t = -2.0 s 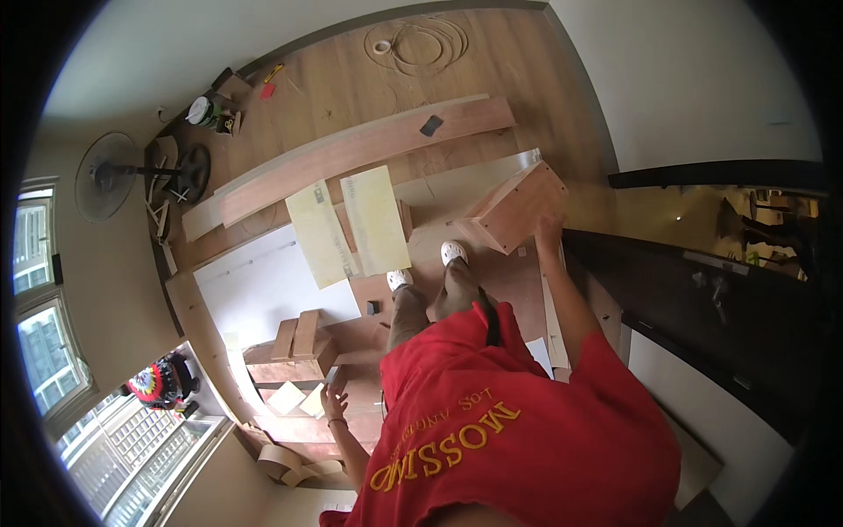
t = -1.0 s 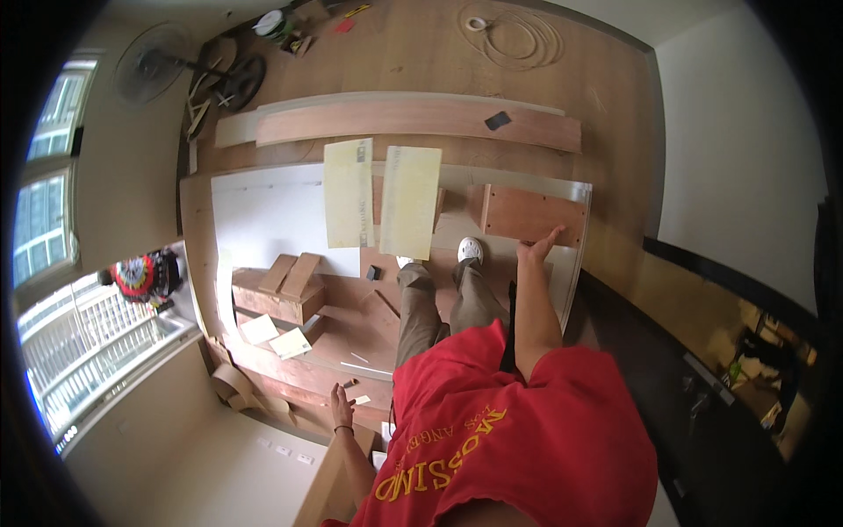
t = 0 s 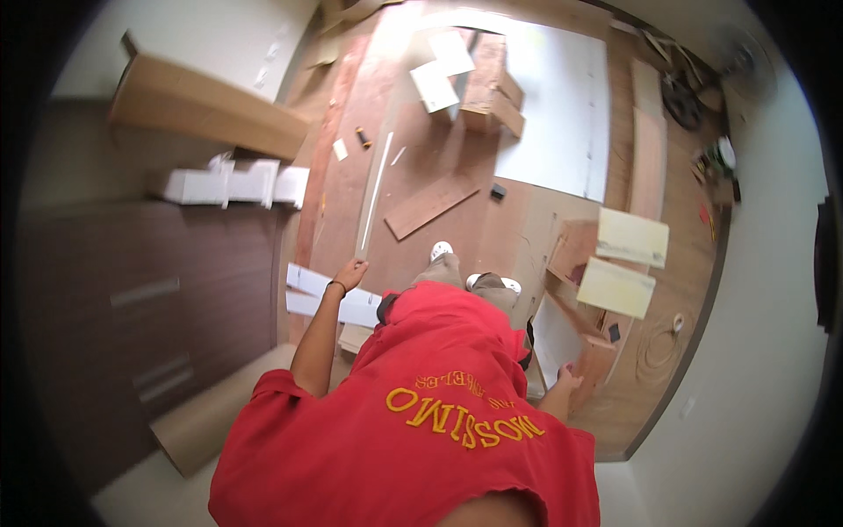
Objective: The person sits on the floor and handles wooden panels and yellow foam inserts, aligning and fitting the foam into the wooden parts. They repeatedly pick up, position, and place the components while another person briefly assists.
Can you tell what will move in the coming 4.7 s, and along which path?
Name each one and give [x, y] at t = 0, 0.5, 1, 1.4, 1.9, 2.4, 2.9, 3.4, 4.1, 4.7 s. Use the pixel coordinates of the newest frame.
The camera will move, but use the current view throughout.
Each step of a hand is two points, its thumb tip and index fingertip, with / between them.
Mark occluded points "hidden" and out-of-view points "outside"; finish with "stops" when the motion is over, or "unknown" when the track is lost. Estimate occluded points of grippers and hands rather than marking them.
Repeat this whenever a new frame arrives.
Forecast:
left hand: [367, 264]/[362, 263] [361, 282]/[358, 284] [405, 213]/[406, 206] [443, 241]/[447, 227] [436, 268]/[446, 253] [437, 274]/[455, 253] [440, 283]/[458, 257] [416, 224]/[424, 204] [376, 304]/[351, 280] [380, 278]/[361, 265]
right hand: [586, 377]/[579, 368] [554, 314]/[561, 307] [483, 243]/[504, 230] [470, 244]/[489, 233] [468, 243]/[472, 236] [465, 243]/[478, 235] [468, 256]/[488, 252] [537, 342]/[542, 345] [568, 367]/[567, 370] [567, 359]/[569, 357]

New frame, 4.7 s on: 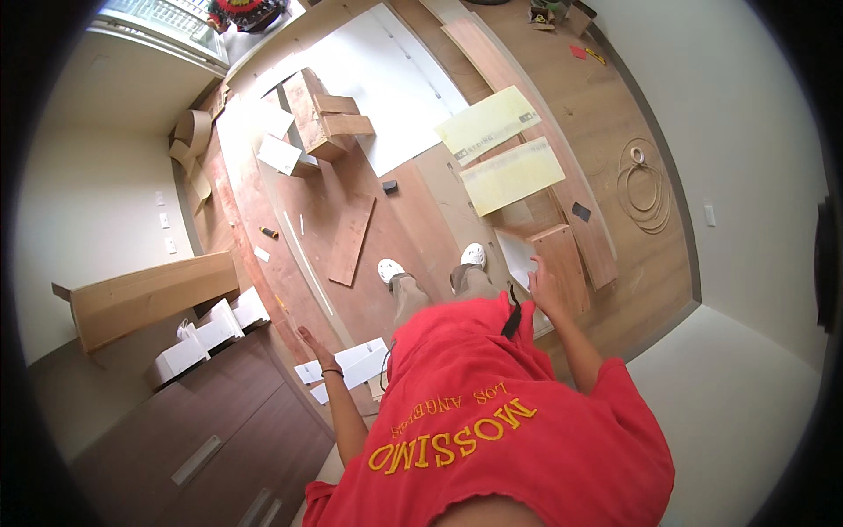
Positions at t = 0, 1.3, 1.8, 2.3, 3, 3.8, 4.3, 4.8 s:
left hand: [301, 327]/[297, 328] [341, 355]/[339, 354] [360, 386]/[369, 390] [284, 343]/[284, 347] [206, 264]/[204, 269] [180, 135]/[182, 126] [195, 153]/[203, 140] [228, 137]/[236, 126]
right hand: [528, 271]/[530, 267] [463, 232]/[463, 226] [432, 248]/[432, 240] [365, 247]/[367, 239] [282, 173]/[286, 170] [224, 177]/[229, 174] [215, 177]/[216, 178] [253, 182]/[254, 181]

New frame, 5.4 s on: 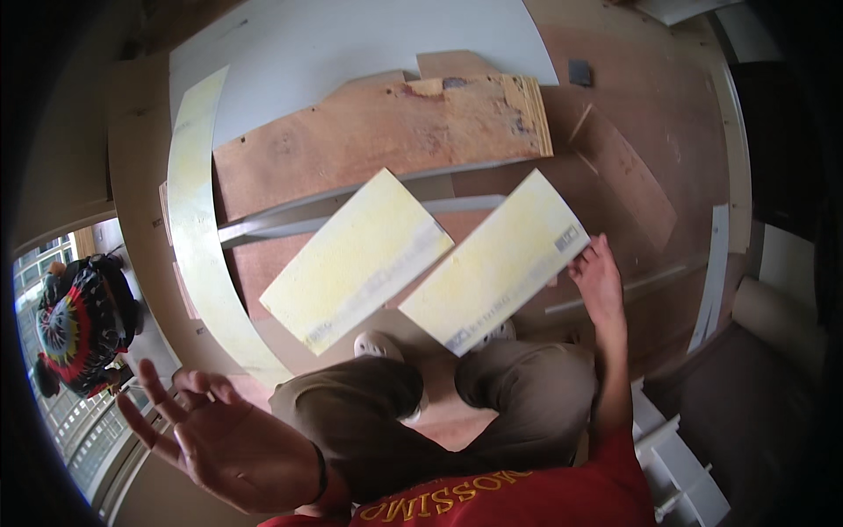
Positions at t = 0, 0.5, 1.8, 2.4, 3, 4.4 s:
long yellow strip: [195, 237] [195, 237] [207, 277] [144, 250] [636, 221] [589, 211]
left hand: [182, 447]/[131, 384] [205, 476]/[161, 431] [255, 339]/[184, 337] [211, 343]/[134, 334] [545, 427]/[665, 358] [608, 356]/[640, 346]
right hand: [604, 236]/[578, 235] [611, 224]/[593, 208] [219, 235]/[231, 218] [114, 165]/[119, 167] [812, 325]/[813, 292] [654, 222]/[661, 216]

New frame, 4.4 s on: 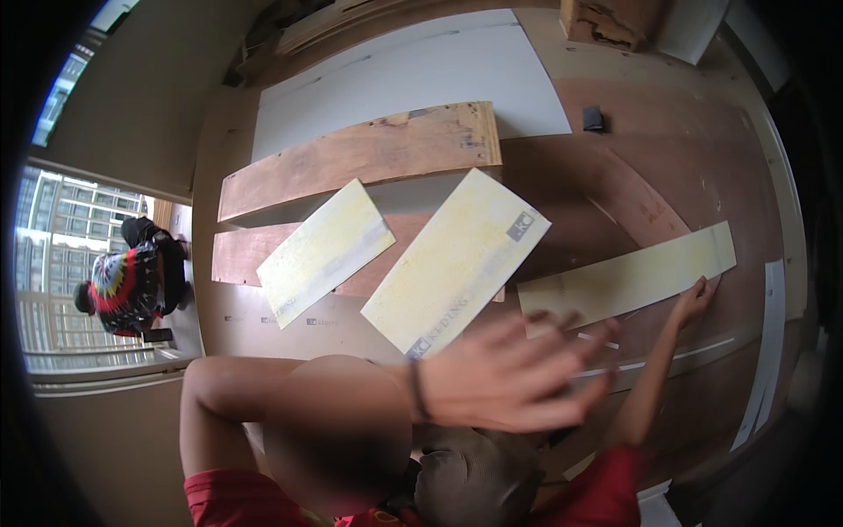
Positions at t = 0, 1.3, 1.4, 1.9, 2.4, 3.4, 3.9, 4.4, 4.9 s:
short yellow sheet: [325, 253] [327, 257] [326, 257] [319, 264] [312, 252] [622, 197] stops
short yellow sheet: [456, 263] [456, 263] [456, 263] [456, 263] [456, 263] [456, 263] [456, 277] [450, 267] [665, 333]
left hand: [551, 389]/[592, 372] [276, 314]/[300, 303] [274, 315]/[300, 303] [283, 308]/[301, 303] [257, 320]/[273, 297] [275, 340]/[258, 328] [260, 353]/[260, 347] [273, 319]/[273, 308] [275, 306]/[277, 304]
right hand: [696, 284]/[705, 277] [329, 322]/[318, 269] [332, 323]/[320, 269] [328, 316]/[296, 276] [300, 285]/[276, 260] [617, 225]/[626, 195] [553, 321]/[535, 307] [483, 324]/[490, 291] [659, 366]/[663, 352]

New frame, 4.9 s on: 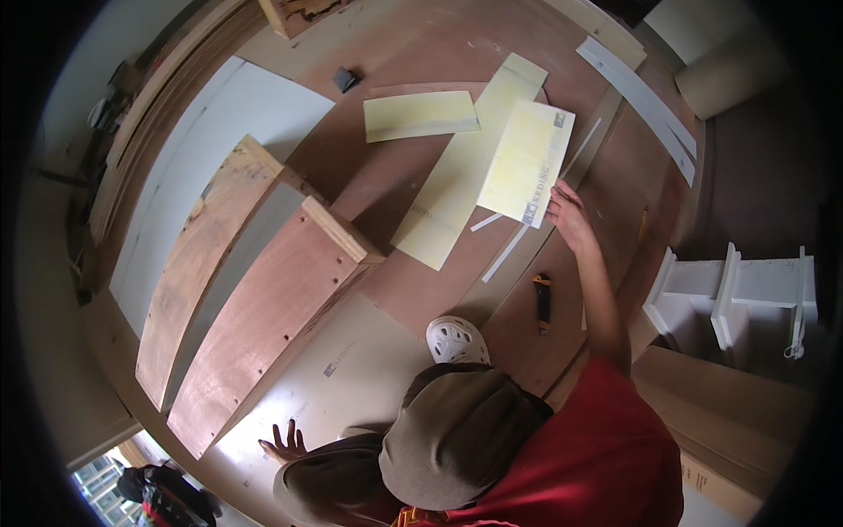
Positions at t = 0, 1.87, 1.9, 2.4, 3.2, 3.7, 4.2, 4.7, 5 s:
short yellow sheet: [527, 162] [549, 203] stops
long reddish plywood drawer: [261, 316] [298, 325] [297, 327] [273, 305] [240, 338] [246, 359] [259, 429] [294, 417] [304, 393]
left hand: [255, 441]/[258, 440] [278, 474]/[278, 467] [275, 476]/[274, 469] [221, 462]/[219, 430] [267, 410]/[275, 386] [274, 403]/[281, 377] [272, 449]/[270, 424] [290, 479]/[291, 461] [292, 498]/[293, 486]
right hand: [553, 188]/[546, 179] [424, 174]/[412, 180] [426, 180]/[412, 184] [419, 196]/[402, 180] [194, 340]/[201, 318] [211, 378]/[229, 350] [222, 443]/[236, 412] [257, 432]/[273, 404] [248, 423]/[265, 395]

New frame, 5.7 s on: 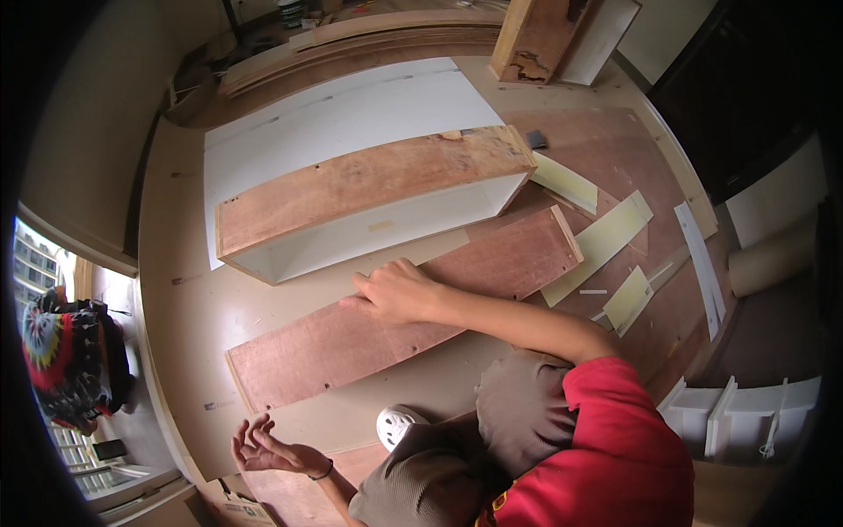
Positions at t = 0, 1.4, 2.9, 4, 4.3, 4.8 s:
long reddish plywood drawer: [408, 310] [419, 327] stops
long worn plywood drawer: [375, 191] [375, 191] [384, 254] [395, 266] [395, 266] [388, 265]
small wooden board: hidden hidden [404, 169] [404, 169] [404, 169] [382, 163]
small wooden board: hidden hidden [465, 166] [446, 152] [437, 145] [440, 147]
left hand: [254, 436]/[232, 437] [197, 231]/[219, 251] [227, 269]/[231, 267] [222, 259]/[230, 264] [221, 265]/[228, 267] [241, 293]/[239, 267]
right hand: [346, 304]/[372, 291] [564, 127]/[560, 142] [522, 172]/[515, 188] [486, 159]/[484, 161] [441, 131]/[450, 152] [411, 149]/[416, 142]

